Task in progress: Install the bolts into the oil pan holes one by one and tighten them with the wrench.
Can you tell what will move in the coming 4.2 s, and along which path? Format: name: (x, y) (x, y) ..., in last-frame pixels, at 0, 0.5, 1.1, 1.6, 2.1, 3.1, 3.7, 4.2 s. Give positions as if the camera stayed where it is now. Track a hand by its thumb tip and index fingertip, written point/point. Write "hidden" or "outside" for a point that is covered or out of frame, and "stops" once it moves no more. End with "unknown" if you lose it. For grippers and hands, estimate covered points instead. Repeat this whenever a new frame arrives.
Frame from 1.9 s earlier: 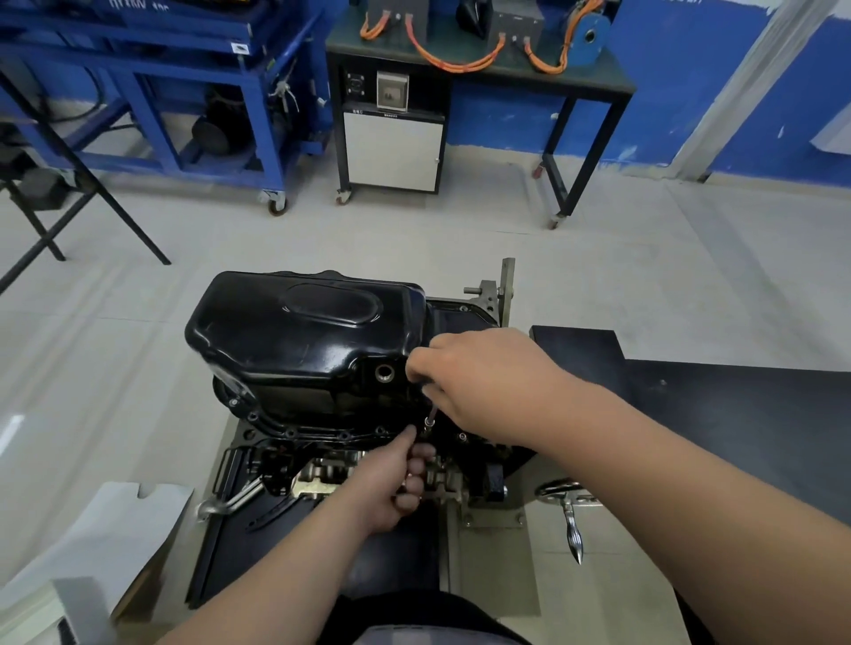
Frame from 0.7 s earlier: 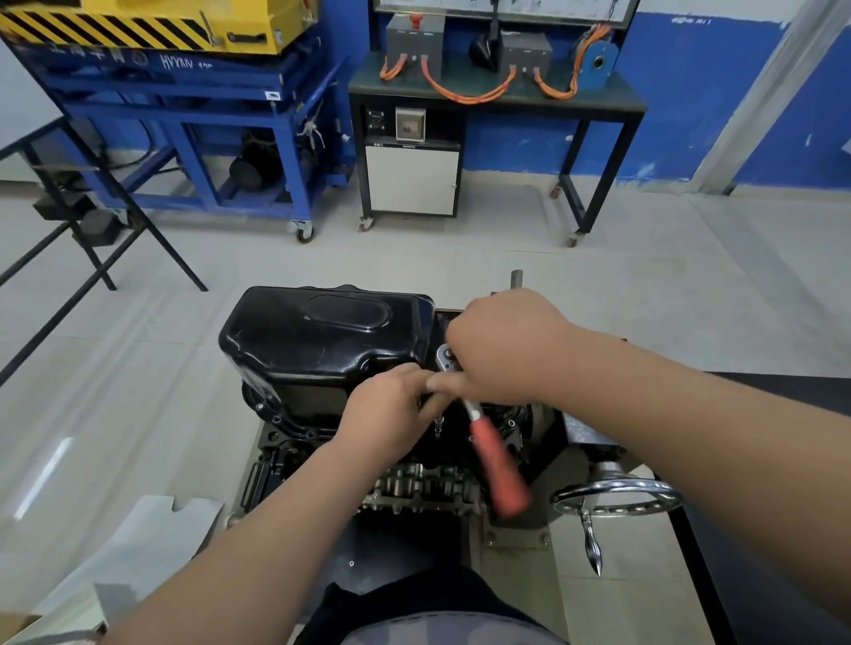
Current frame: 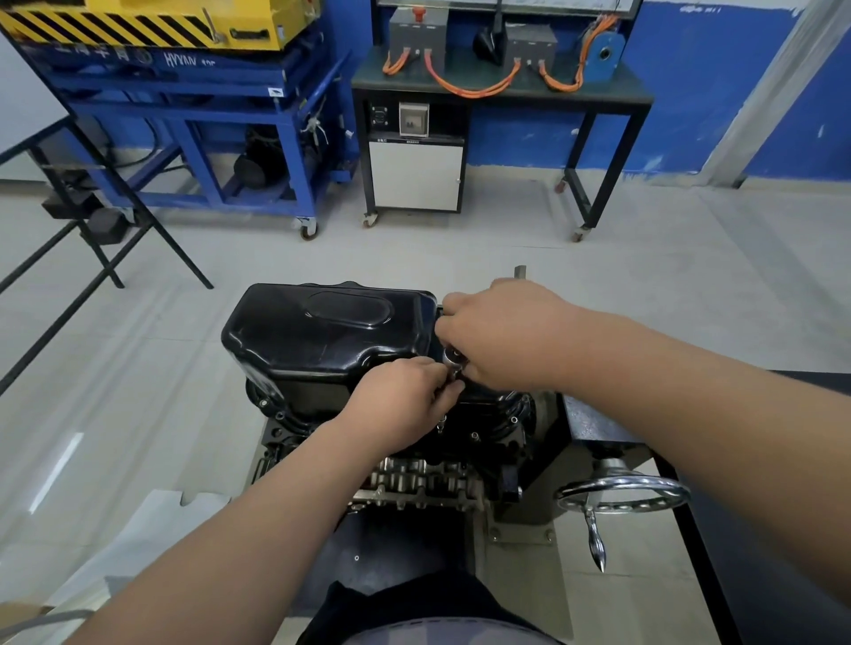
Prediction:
red-handled ratchet wrench with extension: (453, 356) (486, 403) (456, 355) (443, 353) (508, 411) (445, 361) (442, 355) (445, 371)
right hand: (450, 356)/(452, 339) (427, 364)/(473, 356) (452, 353)/(450, 339) (430, 360)/(451, 343) (421, 364)/(436, 337) (444, 362)/(415, 338) (418, 360)/(457, 351) (446, 362)/(444, 357)

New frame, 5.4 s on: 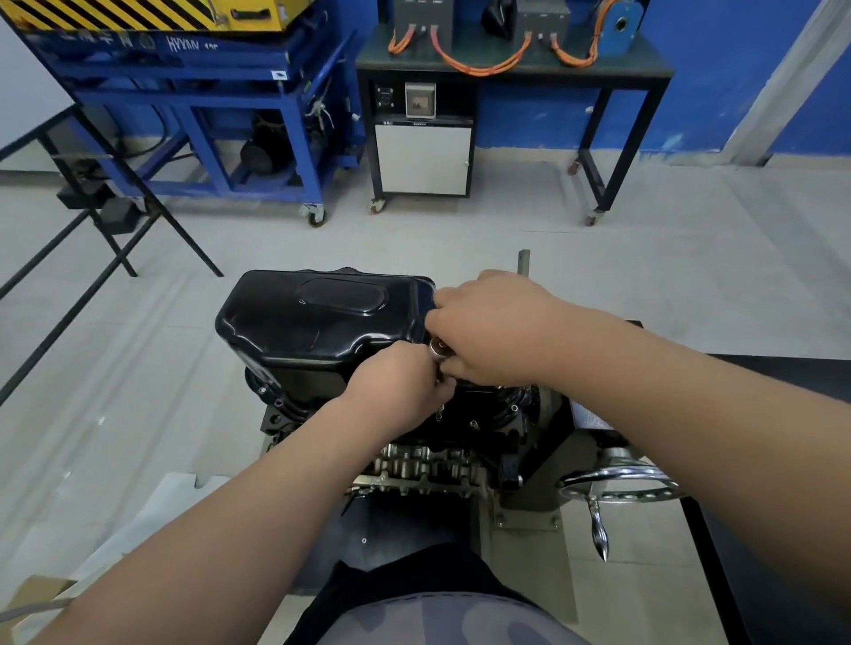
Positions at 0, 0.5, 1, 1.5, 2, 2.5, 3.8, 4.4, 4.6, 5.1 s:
red-handled ratchet wrench with extension: (439, 350) (463, 398) (440, 353) (441, 355) (445, 359) (511, 416) (439, 352) (441, 351) (442, 348) (461, 396)
right hand: (432, 355)/(445, 343) (415, 355)/(475, 349) (425, 362)/(462, 349) (441, 358)/(406, 335) (439, 355)/(405, 326) (413, 370)/(418, 337) (430, 349)/(449, 340) (433, 353)/(461, 349) (426, 356)/(466, 347) (421, 355)/(476, 351)

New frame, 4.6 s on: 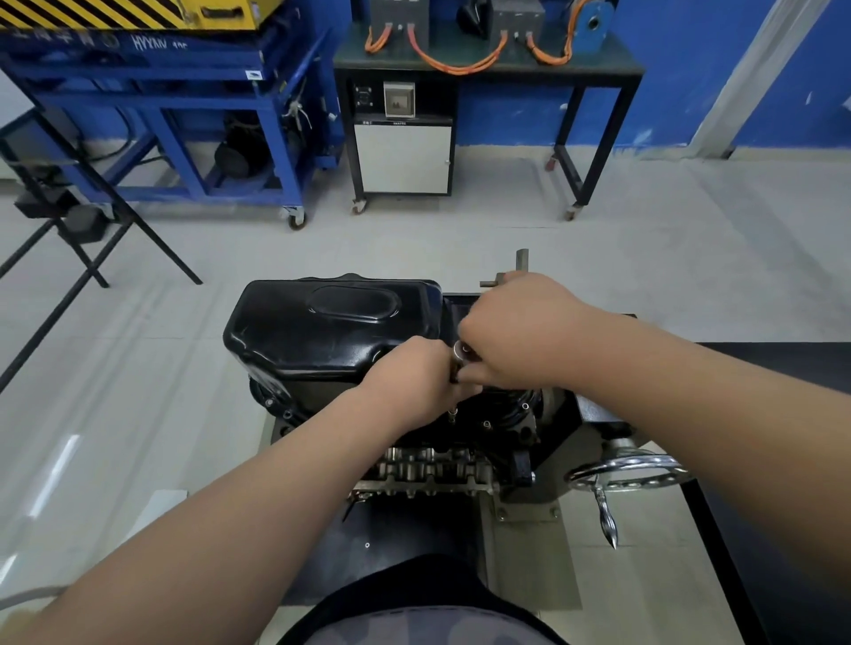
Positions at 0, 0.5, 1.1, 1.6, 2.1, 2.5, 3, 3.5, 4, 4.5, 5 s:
red-handled ratchet wrench with extension: (463, 352) (485, 399) (467, 354) (460, 358) (492, 397) (492, 395) (464, 353) (464, 356) (459, 360) (462, 365) (482, 290)
handful of small bolts: hidden hidden hidden hidden hidden hidden hidden hidden hidden (398, 443) (364, 416)
left hand: (469, 375)/(444, 387) (464, 373)/(437, 389) (469, 368)/(453, 380) (474, 373)/(446, 384) (460, 368)/(434, 385) (467, 367)/(442, 386) (463, 372)/(442, 385) (464, 369)/(447, 383) (467, 367)/(450, 381) (423, 392)/(426, 417) (391, 370)/(399, 373)
right hand: (451, 361)/(489, 351) (445, 361)/(500, 354) (470, 350)/(461, 337) (456, 365)/(464, 342) (442, 360)/(482, 349) (446, 359)/(490, 352) (457, 362)/(470, 342) (468, 358)/(453, 342) (459, 363)/(447, 343) (446, 372)/(453, 362) (468, 302)/(464, 300)

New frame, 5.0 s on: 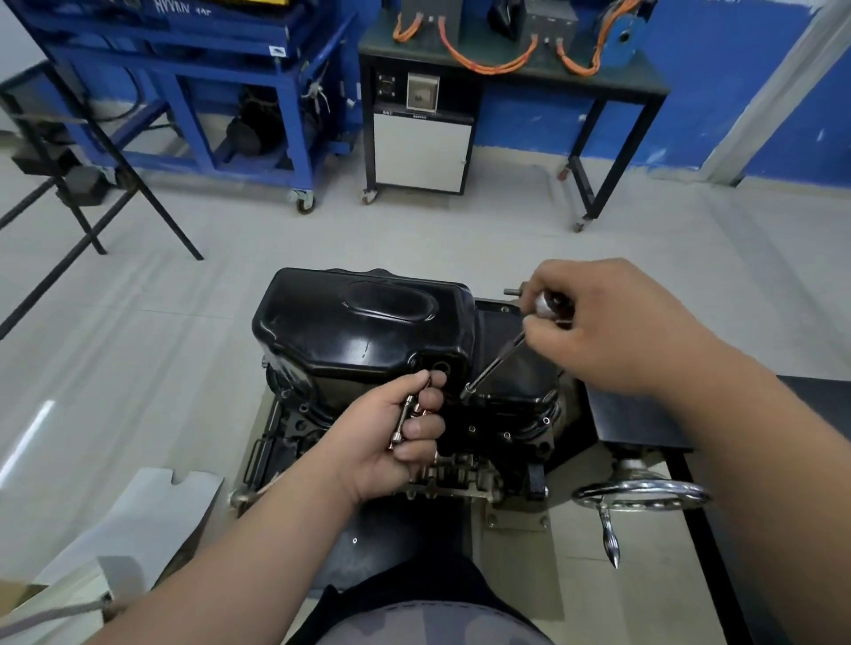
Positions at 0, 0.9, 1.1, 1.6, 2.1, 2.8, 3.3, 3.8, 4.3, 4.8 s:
red-handled ratchet wrench with extension: (547, 307) (468, 326) (465, 316) (453, 339) (463, 255) (491, 200) (526, 215) (439, 331) (476, 414) (493, 397)
handful of small bolts: (403, 423) hidden hidden hidden (368, 318) (310, 357) (317, 357) (356, 437) (423, 473) (429, 462)
small steel bolt: hidden (430, 342) (419, 345) (419, 321) (419, 297) (306, 303) (315, 305) (353, 393) (434, 434) (434, 422)
left hand: (433, 377)/(441, 382) (452, 348)/(460, 378) (455, 353)/(446, 380) (447, 369)/(423, 395) (414, 312)/(429, 308) (304, 290)/(311, 302) (314, 293)/(322, 310) (360, 377)/(361, 392) (435, 429)/(437, 439) (435, 420)/(436, 428)
right hand: (532, 318)/(523, 314) (448, 326)/(430, 326) (422, 335)/(424, 334) (416, 346)/(416, 354) (424, 268)/(418, 282) (454, 187)/(432, 194) (485, 196)/(463, 198) (388, 315)/(384, 322) (457, 419)/(445, 407) (475, 407)/(462, 398)

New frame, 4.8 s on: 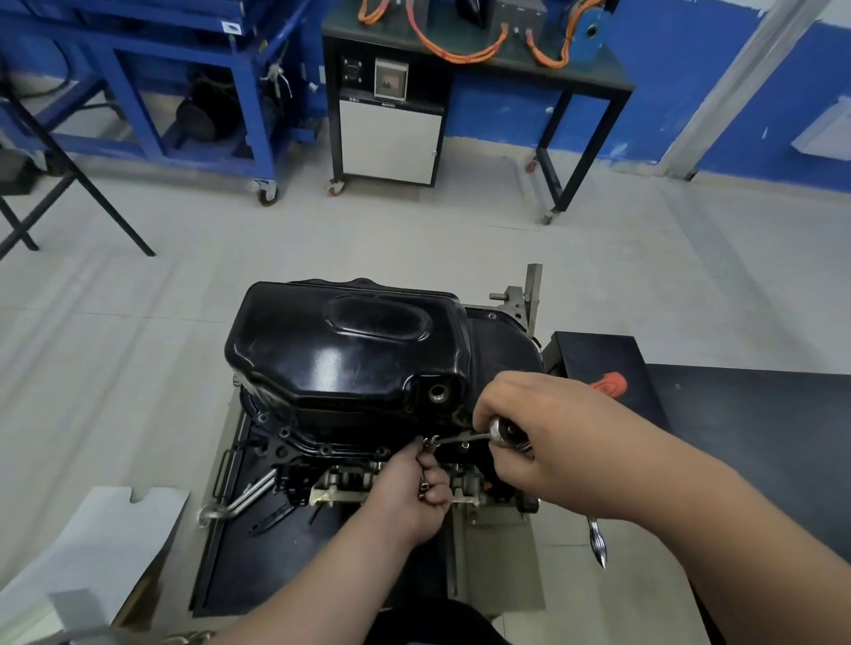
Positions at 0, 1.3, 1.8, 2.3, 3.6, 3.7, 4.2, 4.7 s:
red-handled ratchet wrench with extension: (505, 432) (426, 424) (423, 428) (421, 428) (445, 380) (465, 441) (441, 434) (450, 442)
handful of small bolts: (424, 485) (404, 501) (409, 488) (363, 450) hidden hidden hidden hidden
small steel bolt: (428, 443) (417, 447) (419, 442) (410, 455) hidden hidden hidden hidden
left hand: (428, 439)/(431, 450) (412, 449)/(429, 453) (419, 442)/(433, 446) (400, 431)/(402, 434) (456, 405)/(426, 413) (445, 400)/(419, 418) (434, 397)/(400, 407) (431, 400)/(402, 410)
right hand: (486, 443)/(471, 434) (415, 395)/(407, 390) (406, 392)/(413, 375) (416, 396)/(406, 371) (434, 398)/(446, 373) (420, 398)/(480, 388) (404, 389)/(477, 387) (419, 394)/(477, 392)

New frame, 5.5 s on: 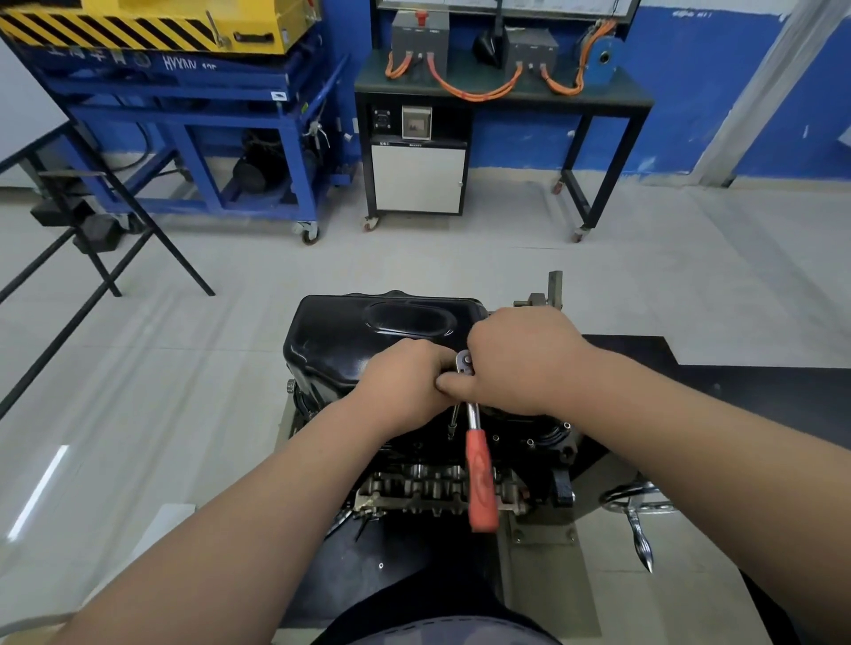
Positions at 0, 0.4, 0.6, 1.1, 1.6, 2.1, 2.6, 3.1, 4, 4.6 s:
red-handled ratchet wrench with extension: (472, 412) (467, 412) (462, 368) (464, 360) (470, 419) (463, 369) (462, 365) (460, 361) (465, 409) (457, 365)
right hand: (442, 368)/(492, 364) (440, 370)/(494, 365) (457, 365)/(455, 347) (445, 364)/(487, 358) (440, 374)/(497, 370) (453, 370)/(483, 363) (456, 363)/(458, 348) (444, 364)/(486, 358) stops

